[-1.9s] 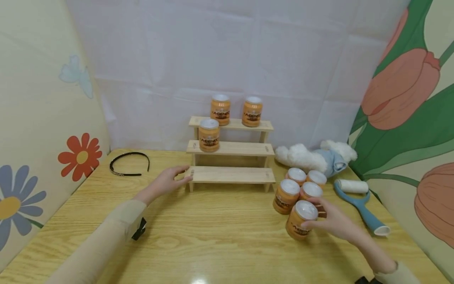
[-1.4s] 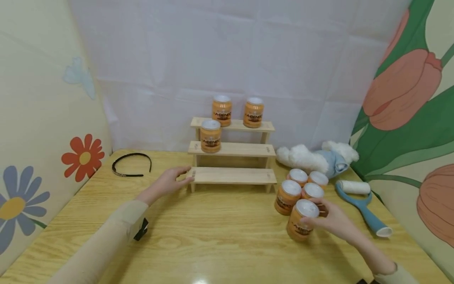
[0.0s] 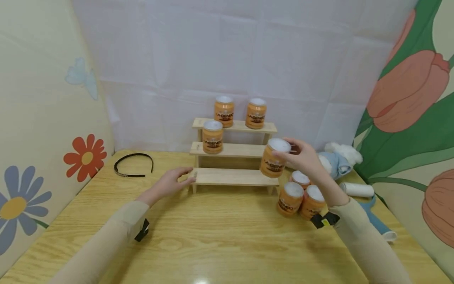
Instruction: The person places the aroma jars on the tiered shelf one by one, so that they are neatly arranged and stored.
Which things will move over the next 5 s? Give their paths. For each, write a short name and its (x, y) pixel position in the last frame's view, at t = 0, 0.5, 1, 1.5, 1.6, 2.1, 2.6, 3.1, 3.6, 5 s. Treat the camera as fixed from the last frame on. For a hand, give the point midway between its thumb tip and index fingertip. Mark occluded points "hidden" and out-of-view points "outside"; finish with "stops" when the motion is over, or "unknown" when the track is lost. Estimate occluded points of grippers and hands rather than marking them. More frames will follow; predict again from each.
orange aroma jar with white lid: (275, 158) (262, 145) (251, 140) (240, 141) stops
right hand: (261, 145) (248, 131) (237, 128) (227, 129) (226, 129) (224, 127) (224, 127) (229, 130) (238, 135) (267, 181)

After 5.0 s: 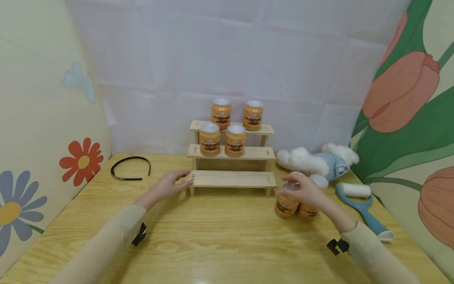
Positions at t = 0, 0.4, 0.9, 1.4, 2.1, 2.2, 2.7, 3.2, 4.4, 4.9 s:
orange aroma jar with white lid: (287, 201) (286, 202) (285, 203) (282, 206) (281, 206) (280, 206) (283, 186) (276, 167) (260, 143) (258, 143)
right hand: (265, 183) (263, 188) (266, 189) (263, 191) (265, 198) (265, 197) (269, 176) (262, 156) (247, 131) (243, 132)

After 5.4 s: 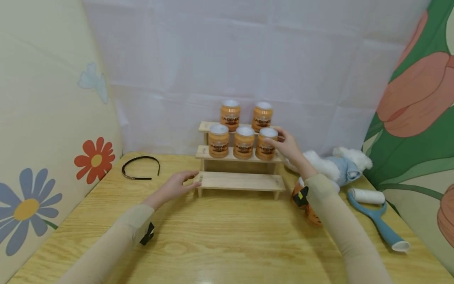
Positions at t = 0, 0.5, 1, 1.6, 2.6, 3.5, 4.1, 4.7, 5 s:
orange aroma jar with white lid: (313, 216) (313, 216) (313, 216) (313, 216) (313, 216) (321, 213) (317, 215) stops
right hand: (252, 133) (251, 133) (253, 132) (262, 138) (287, 167) (303, 194) (302, 194) (304, 200) (304, 200)

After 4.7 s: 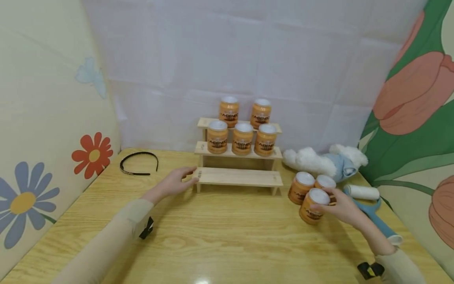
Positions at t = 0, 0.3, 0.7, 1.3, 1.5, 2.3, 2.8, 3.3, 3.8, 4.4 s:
orange aroma jar with white lid: (314, 206) (315, 207) (315, 206) (299, 186) (291, 181) (258, 166) (240, 163) (227, 162) (219, 166) (214, 165)
right hand: (301, 195) (301, 196) (302, 193) (287, 175) (279, 169) (243, 154) (226, 150) (212, 150) (205, 155) (201, 154)

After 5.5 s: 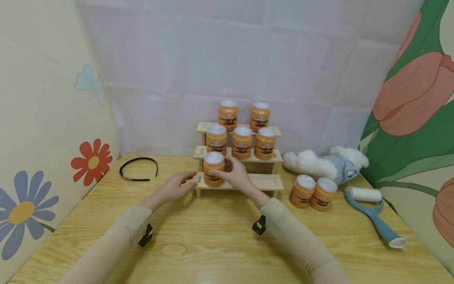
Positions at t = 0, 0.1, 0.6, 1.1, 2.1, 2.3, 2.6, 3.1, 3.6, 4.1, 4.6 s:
orange aroma jar with white lid: (302, 192) (302, 192) (302, 192) (302, 192) (302, 192) (301, 194) (302, 193) (298, 196) (296, 197) (294, 201) (285, 192)
right hand: (200, 165) (200, 165) (208, 165) (232, 167) (281, 171) (284, 175) (285, 177) (280, 181) (281, 186) (278, 190) (268, 181)

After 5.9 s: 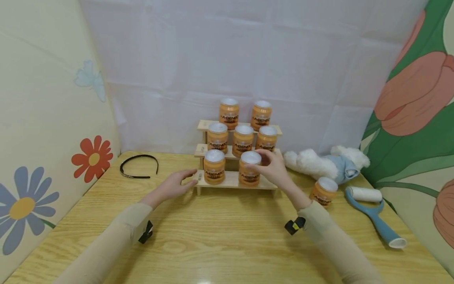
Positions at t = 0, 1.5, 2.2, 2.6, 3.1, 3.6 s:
orange aroma jar with white lid: (250, 169) (239, 169) stops
right hand: (235, 159) (227, 157) (229, 158) (241, 159) (260, 161) (283, 164)

